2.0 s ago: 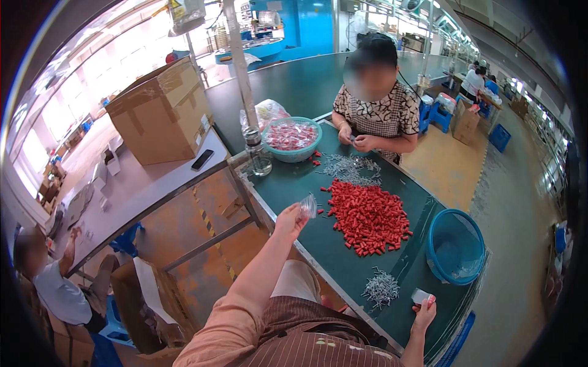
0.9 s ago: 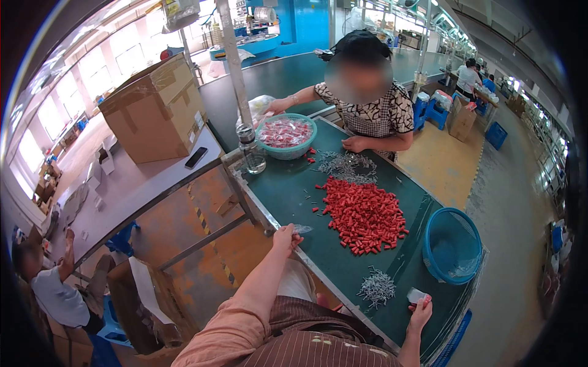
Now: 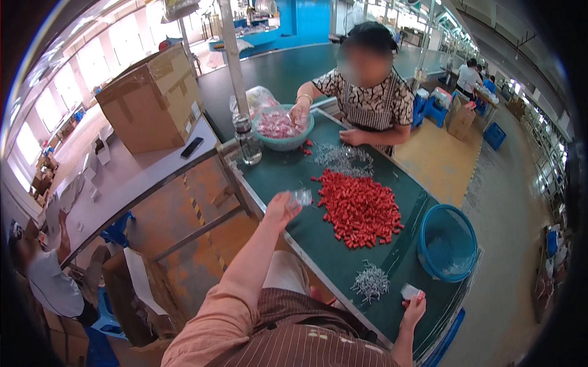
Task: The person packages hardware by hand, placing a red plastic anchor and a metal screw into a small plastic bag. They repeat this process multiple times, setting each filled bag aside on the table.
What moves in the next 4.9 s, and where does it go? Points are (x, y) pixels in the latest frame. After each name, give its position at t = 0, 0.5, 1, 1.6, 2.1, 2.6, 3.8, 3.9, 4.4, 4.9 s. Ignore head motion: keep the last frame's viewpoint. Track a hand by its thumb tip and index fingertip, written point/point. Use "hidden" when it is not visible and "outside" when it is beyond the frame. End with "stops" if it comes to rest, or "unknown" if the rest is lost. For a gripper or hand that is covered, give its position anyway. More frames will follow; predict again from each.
crumpled clear plastic wrapper: (301, 198) (322, 168) (270, 207) (138, 312) (142, 320) (157, 327) hidden hidden hidden hidden
stack of small zip bags with red strip: (412, 293) (413, 295) (418, 288) hidden hidden hidden (337, 307) (351, 308) (379, 301) (370, 313)
left hand: (288, 193)/(290, 193) (309, 160)/(308, 161) (261, 203)/(261, 204) (135, 317)/(135, 318) (143, 328)/(144, 329) (148, 332)/(155, 335) (352, 289)/(363, 277) (370, 289)/(377, 280) (390, 290)/(391, 290) (383, 300)/(386, 301)
right hand: (416, 295)/(416, 293) (417, 298)/(416, 296) (425, 292)/(425, 289) (448, 281)/(455, 279) (445, 287)/(452, 284) (452, 254)/(455, 249) (345, 297)/(340, 296) (357, 299)/(354, 297) (398, 303)/(401, 296) (370, 316)/(383, 311)

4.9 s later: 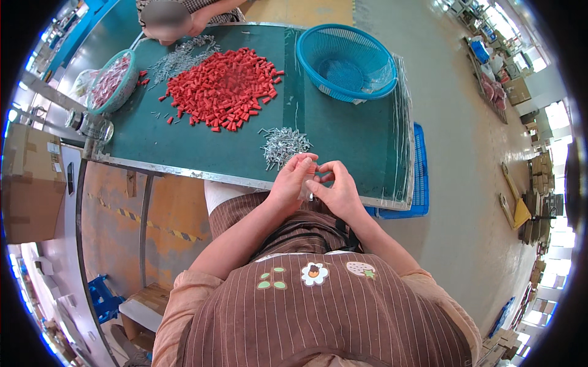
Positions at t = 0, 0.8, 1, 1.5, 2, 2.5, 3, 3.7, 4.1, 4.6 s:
stack of small zip bags with red strip: (308, 182) (300, 177) hidden hidden hidden (292, 173) (310, 181) (270, 182) (259, 175) (260, 169)
small clear zip bag: hidden (314, 172) (312, 172) (308, 172) (304, 171) (314, 173) (321, 186) (290, 178) (277, 175) (277, 169)
left hand: (311, 159)/(316, 158) (309, 159)/(309, 162) (312, 163)/(309, 169) (319, 175)/(318, 176) (304, 178)/(302, 182) (309, 182)/(305, 185) (323, 189)/(314, 187) (282, 182)/(282, 182) (271, 175)/(270, 176) (270, 169)/(269, 169)
right hand: (310, 185)/(322, 171) (317, 162)/(318, 161) (317, 163)/(318, 163) (325, 171)/(324, 170) (309, 173)/(309, 170) (325, 170)/(331, 167) (327, 185)/(327, 183) (301, 175)/(300, 169) (297, 148)/(295, 140) (308, 136)/(306, 135)

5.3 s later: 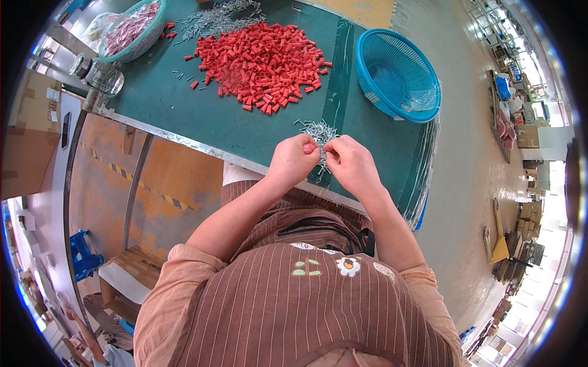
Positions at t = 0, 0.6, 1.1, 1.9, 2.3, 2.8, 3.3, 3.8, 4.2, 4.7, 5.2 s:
stack of small zip bags with red strip: (308, 148) (307, 146) (303, 144) (305, 145) (291, 141) (274, 137) (257, 132) (277, 132) (280, 136) (285, 137) (295, 148)
small clear zip bag: (322, 155) (323, 154) (325, 154) (322, 158) (279, 134) (268, 126) (274, 129) (294, 133) (301, 137) (304, 143) (315, 152)
left hand: (316, 151)/(312, 151) (318, 151)/(313, 153) (318, 150)/(314, 153) (316, 150)/(313, 151) (271, 133)/(267, 135) (260, 127)/(257, 131) (269, 129)/(267, 130) (289, 132)/(287, 134) (292, 136)/(291, 139) (303, 140)/(300, 143) (311, 153)/(307, 153)
right hand: (332, 156)/(330, 151) (334, 155)/(331, 151) (332, 160)/(331, 152) (332, 162)/(330, 159) (299, 107)/(301, 94) (301, 97)/(300, 91) (313, 100)/(314, 96) (298, 129)/(296, 122) (314, 138)/(308, 123) (315, 150)/(309, 140) (323, 156)/(323, 151)

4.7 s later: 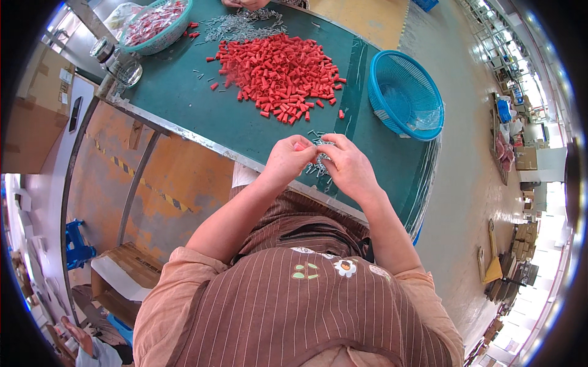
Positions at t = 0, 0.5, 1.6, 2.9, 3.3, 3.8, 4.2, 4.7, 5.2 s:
stack of small zip bags with red strip: (300, 146) (308, 157) (311, 156) (326, 167) (323, 168) (320, 169) (318, 169) (306, 159) (314, 163)
small clear zip bag: (318, 152) (327, 162) (336, 158) hidden hidden hidden hidden hidden hidden
left hand: (316, 150)/(313, 153) (323, 163)/(319, 163) (334, 159)/(330, 159) (342, 171)/(341, 171) (333, 163)/(330, 170) (334, 162)/(331, 173) (336, 166)/(335, 172) (330, 167)/(328, 164) (334, 172)/(330, 174)
right hand: (328, 160)/(323, 150) (335, 166)/(336, 161) (345, 161)/(346, 148) (379, 178)/(378, 172) (330, 182)/(336, 171) (334, 175)/(335, 172) (342, 173)/(340, 169) (345, 171)/(341, 166) (344, 173)/(341, 158)

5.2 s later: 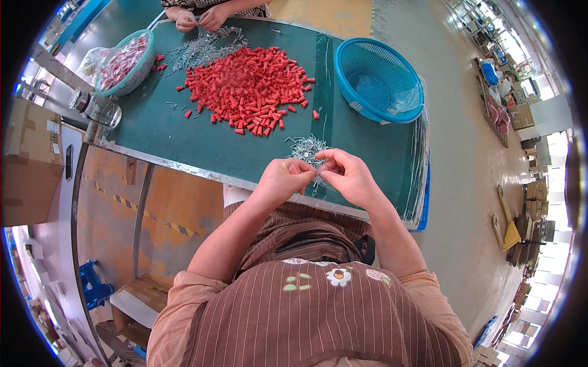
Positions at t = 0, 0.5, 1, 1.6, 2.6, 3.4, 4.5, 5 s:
stack of small zip bags with red strip: (294, 170) (299, 175) (291, 179) (290, 181) (280, 176) (294, 168) (291, 166) (281, 162)
small clear zip bag: (318, 171) (318, 174) (316, 174) (306, 183) (299, 177) (310, 172) stops
small metal screws: hidden hidden hidden hidden (326, 153) (311, 169) hidden hidden
left hand: (316, 175)/(312, 178) (319, 179)/(313, 181) (314, 181)/(310, 181) (305, 181)/(303, 183) (294, 175)/(294, 176) (305, 171)/(301, 171) (306, 167)/(304, 166) (298, 161)/(296, 162)
right hand: (325, 174)/(320, 160) (323, 176)/(323, 172) (324, 181)/(325, 179) (312, 193)/(313, 188) (330, 149)/(328, 148) (318, 172)/(317, 170) (320, 176)/(318, 175) (322, 170)/(318, 168)

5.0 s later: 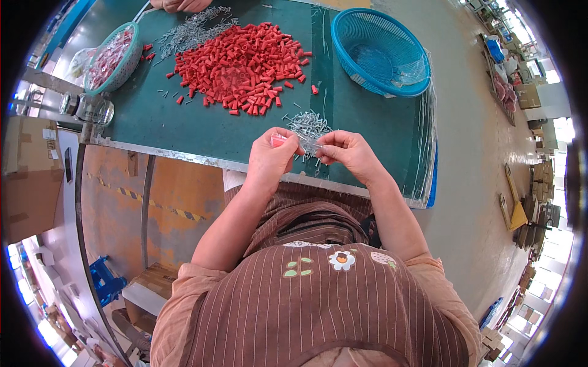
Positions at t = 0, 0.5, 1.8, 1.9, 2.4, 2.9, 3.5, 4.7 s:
stack of small zip bags with red strip: (278, 140) (274, 147) (277, 134) (278, 134) (283, 138) (268, 139) (219, 160) (265, 150)
small clear zip bag: (309, 146) (293, 146) (296, 134) (297, 133) (299, 137) (290, 140) (236, 151) (288, 148)
red plastic anchor: (314, 90) (314, 89) (284, 123) hidden hidden hidden hidden hidden
red plastic anchor: hidden hidden hidden hidden (247, 123) (247, 123) (242, 134) hidden
left hand: (296, 139)/(295, 140) (286, 145)/(286, 145) (292, 131)/(291, 135) (291, 131)/(290, 134) (297, 136)/(294, 137) (283, 135)/(282, 136) (232, 151)/(232, 153) (286, 148)/(286, 145)
right hand: (323, 147)/(319, 144) (314, 96)/(315, 89) (308, 131)/(301, 124) (311, 128)/(305, 120) (304, 137)/(307, 132) (300, 139)/(292, 133) (256, 134)/(255, 131) (296, 150)/(295, 145)

